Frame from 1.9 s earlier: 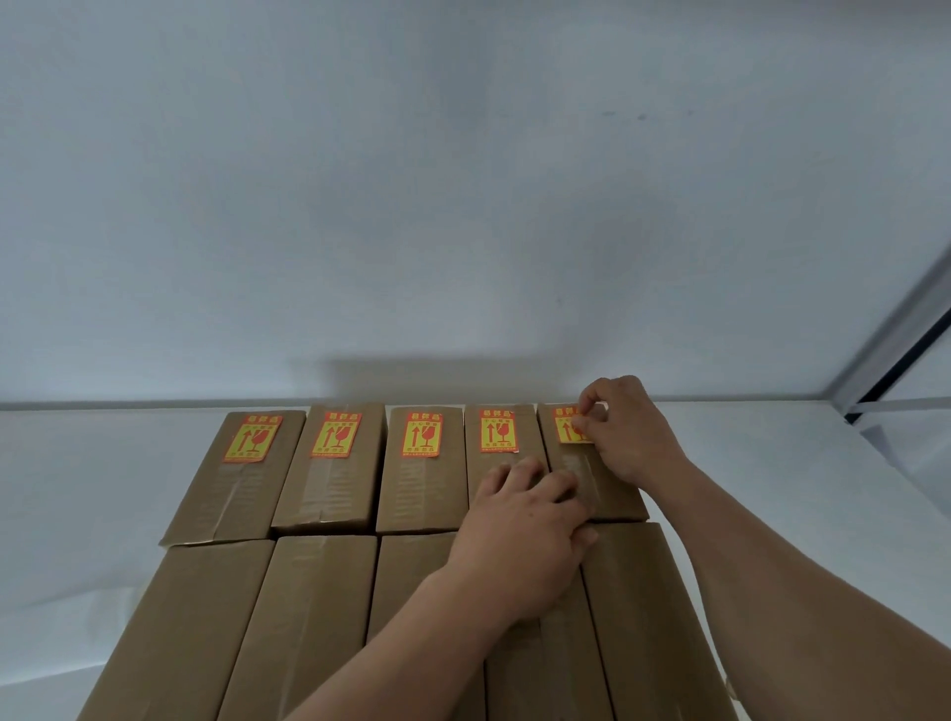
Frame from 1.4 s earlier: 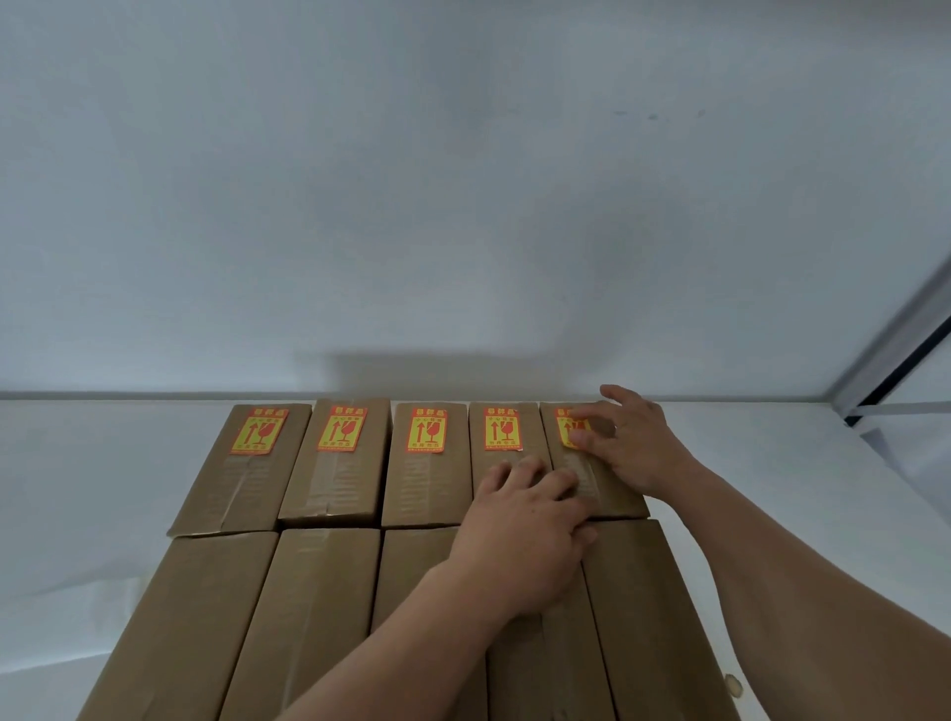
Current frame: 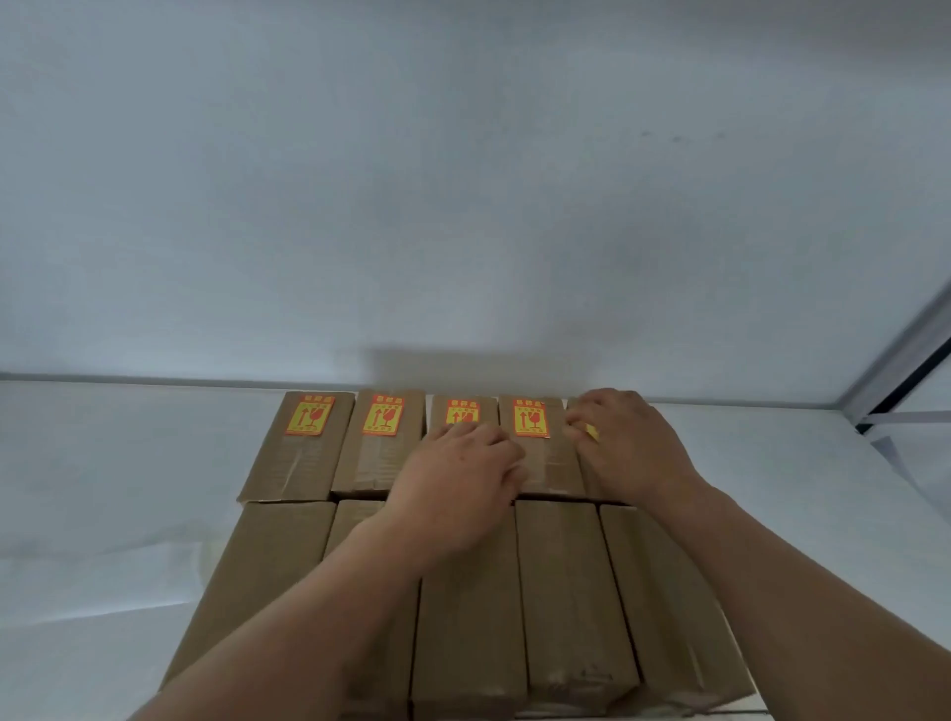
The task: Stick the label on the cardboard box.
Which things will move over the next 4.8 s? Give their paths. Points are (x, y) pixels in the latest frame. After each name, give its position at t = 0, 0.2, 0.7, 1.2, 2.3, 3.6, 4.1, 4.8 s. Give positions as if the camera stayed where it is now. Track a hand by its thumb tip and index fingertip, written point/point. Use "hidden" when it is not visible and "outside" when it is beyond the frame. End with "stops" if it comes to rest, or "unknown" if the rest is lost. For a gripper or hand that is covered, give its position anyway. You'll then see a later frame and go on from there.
yellow and red fragile label: hidden outside outside outside outside (227, 550) (246, 543) (247, 540)
left hand: (526, 458)/(526, 452) (411, 453)/(415, 447) (4, 517)/(22, 502) outside outside (243, 591)/(249, 533) stops
right hand: (571, 422)/(562, 414) (484, 436)/(482, 434) (114, 490)/(134, 491) outside (41, 517)/(41, 525) (273, 519)/(277, 512) (277, 516)/(279, 511) (251, 527)/(264, 490)

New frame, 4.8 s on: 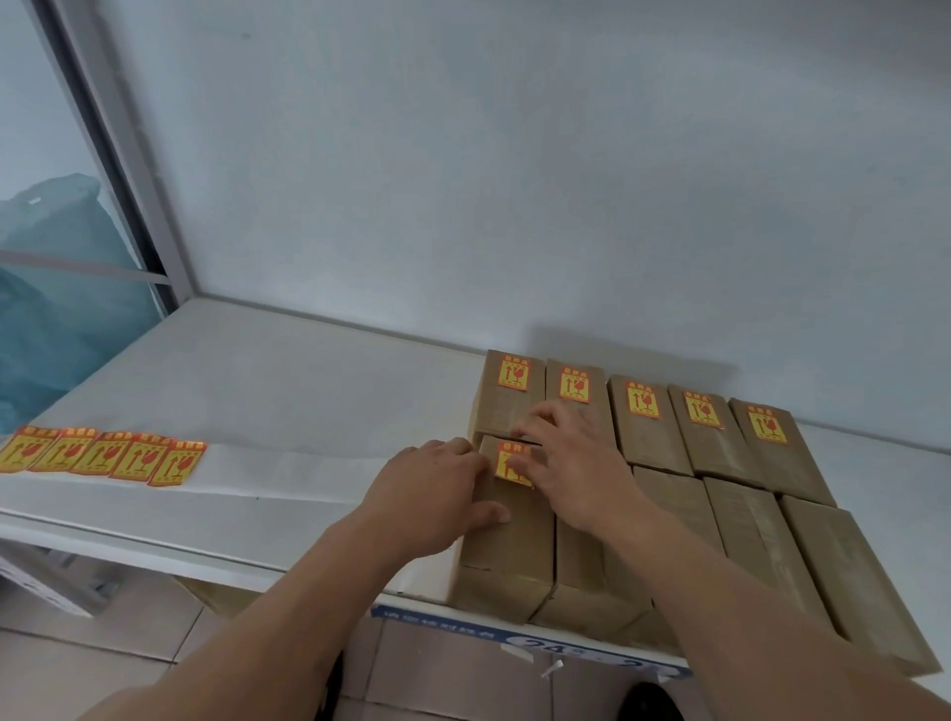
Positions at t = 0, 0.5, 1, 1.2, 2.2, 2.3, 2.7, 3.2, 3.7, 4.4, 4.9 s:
yellow and red fragile label: (177, 464) (177, 464) (177, 464) (177, 464) (177, 464) (177, 464) (176, 464) (176, 463) (171, 458) (297, 457) (514, 463)
left hand: (516, 501)/(496, 460) (512, 502)/(488, 461) (510, 502)/(490, 459) (510, 503)/(487, 458) (170, 424)/(171, 410) (163, 430)/(164, 415) (158, 460)/(160, 442) (169, 464)/(160, 445) (176, 478)/(160, 446) (260, 458)/(256, 433) (482, 479)/(474, 459)
right hand: (506, 453)/(506, 426) (499, 473)/(505, 435) (488, 473)/(497, 434) (508, 476)/(519, 436) (244, 436)/(250, 435) (219, 437)/(225, 434) (194, 447)/(207, 443) (197, 441)/(206, 438) (198, 433)/(210, 438) (319, 428)/(320, 434) (523, 437)/(524, 434)

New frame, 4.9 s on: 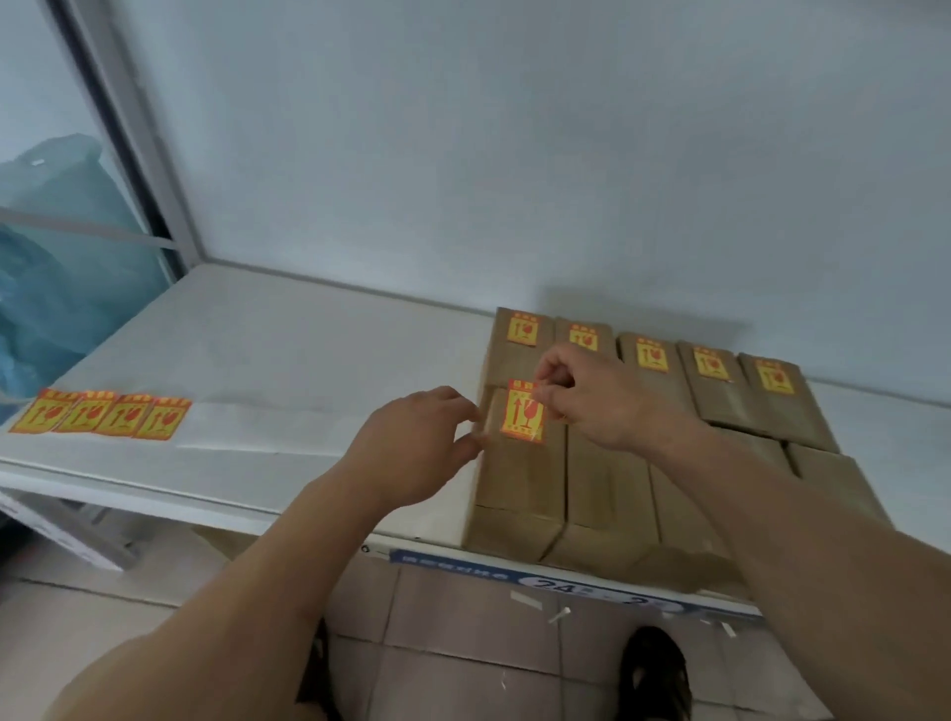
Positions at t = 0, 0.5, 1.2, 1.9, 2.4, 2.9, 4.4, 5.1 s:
yellow and red fragile label: (523, 412) (623, 423) (611, 431) (604, 428) (601, 435) (595, 435) (597, 428) (597, 428)
left hand: (493, 427)/(483, 411) (610, 492)/(594, 454) (612, 502)/(595, 459) (610, 503)/(593, 458) (610, 503)/(594, 458) (600, 498)/(591, 455) (230, 398)/(222, 390) (125, 415)/(125, 397)
right hand: (532, 387)/(533, 384) (633, 397)/(628, 405) (610, 414)/(606, 413) (600, 419)/(601, 414) (601, 441)/(597, 406) (576, 437)/(571, 405) (321, 401)/(329, 402) (167, 405)/(180, 387)

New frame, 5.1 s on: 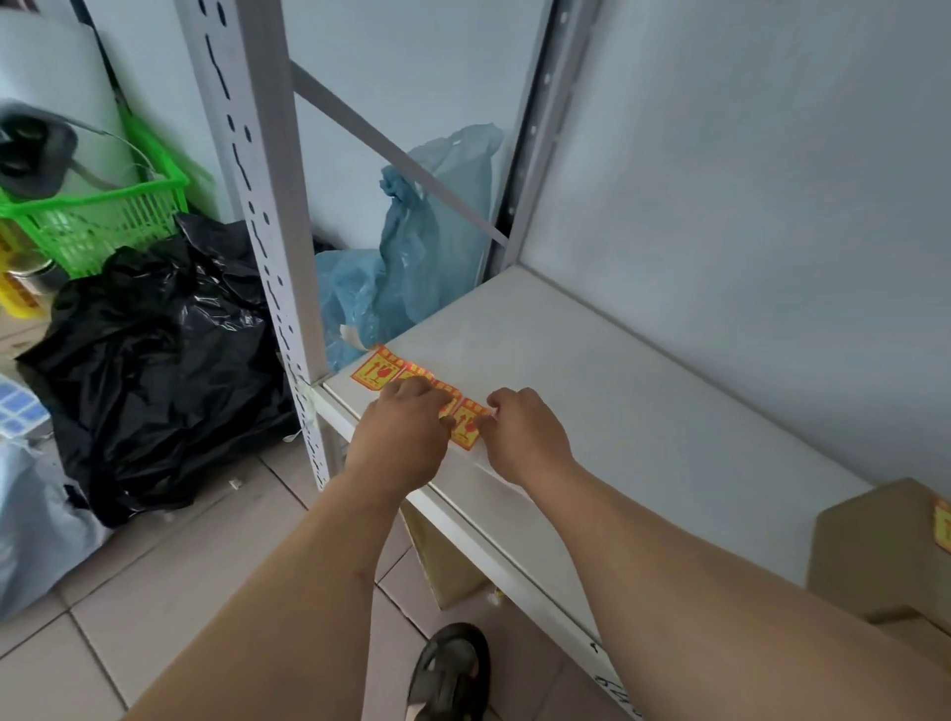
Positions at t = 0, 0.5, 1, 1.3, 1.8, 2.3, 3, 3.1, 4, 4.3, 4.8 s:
yellow and red fragile label: (468, 424) (464, 426) (479, 421) (539, 449) outside outside outside outside outside outside outside
left hand: (451, 410)/(450, 387) (450, 428)/(456, 395) (445, 419)/(453, 399) (460, 427)/(462, 405) (773, 527)/(752, 496) outside outside outside outside outside outside
right hand: (483, 414)/(491, 396) (484, 414)/(495, 403) (510, 414)/(512, 409) (568, 424)/(561, 433) (879, 540)/(850, 543) outside outside outside outside outside outside

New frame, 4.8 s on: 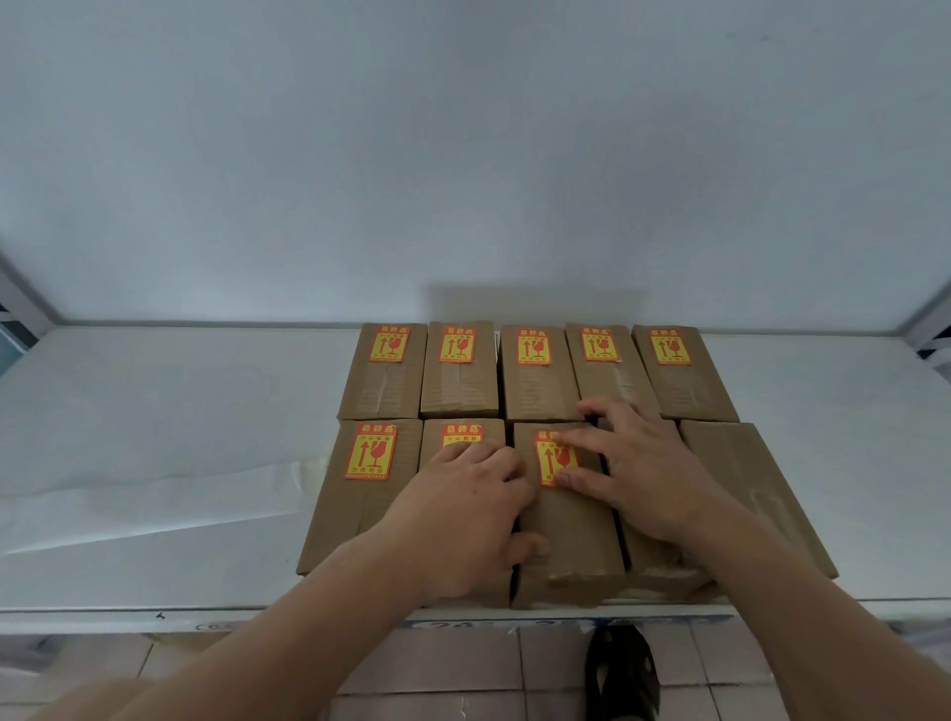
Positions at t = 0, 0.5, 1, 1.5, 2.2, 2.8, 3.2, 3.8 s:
left hand: (556, 533)/(542, 485) (556, 531)/(542, 484) (556, 533)/(540, 488) (366, 471)/(355, 461) outside outside outside outside
right hand: (555, 469)/(549, 421) (532, 463)/(524, 422) (561, 466)/(556, 420) (443, 443)/(433, 420) outside/(11, 481) outside outside outside

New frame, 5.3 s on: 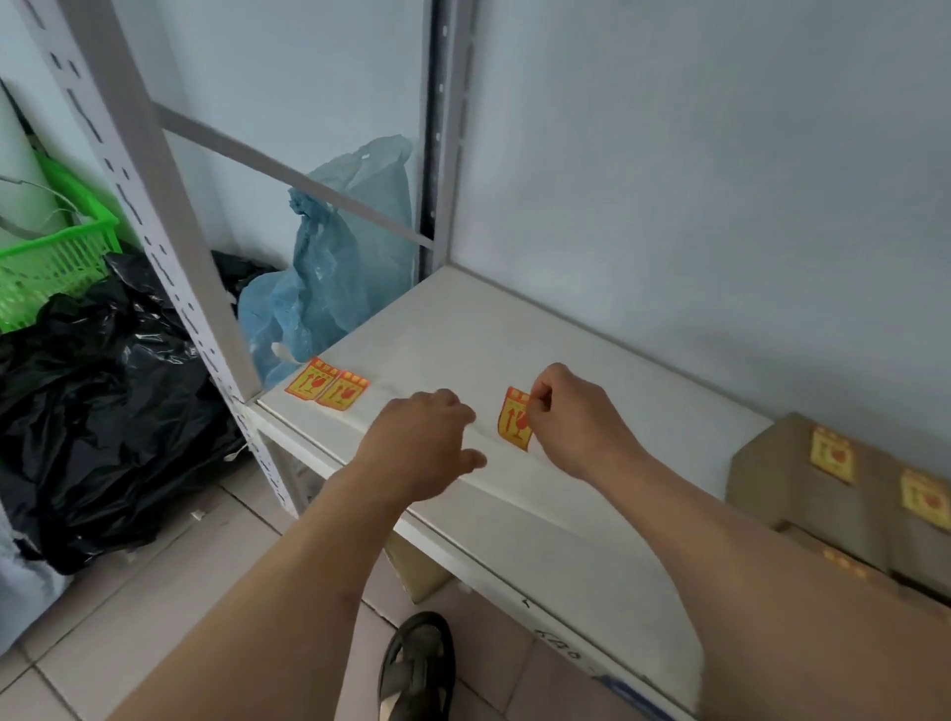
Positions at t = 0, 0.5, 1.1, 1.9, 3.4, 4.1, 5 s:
yellow and red fragile label: (517, 418) (870, 557) outside outside outside outside hidden
left hand: (491, 446)/(477, 404) (812, 541)/(783, 484) outside outside outside outside (425, 407)/(412, 386)
right hand: (540, 394)/(535, 398) (872, 515)/(877, 531) outside outside outside outside (466, 413)/(465, 409)

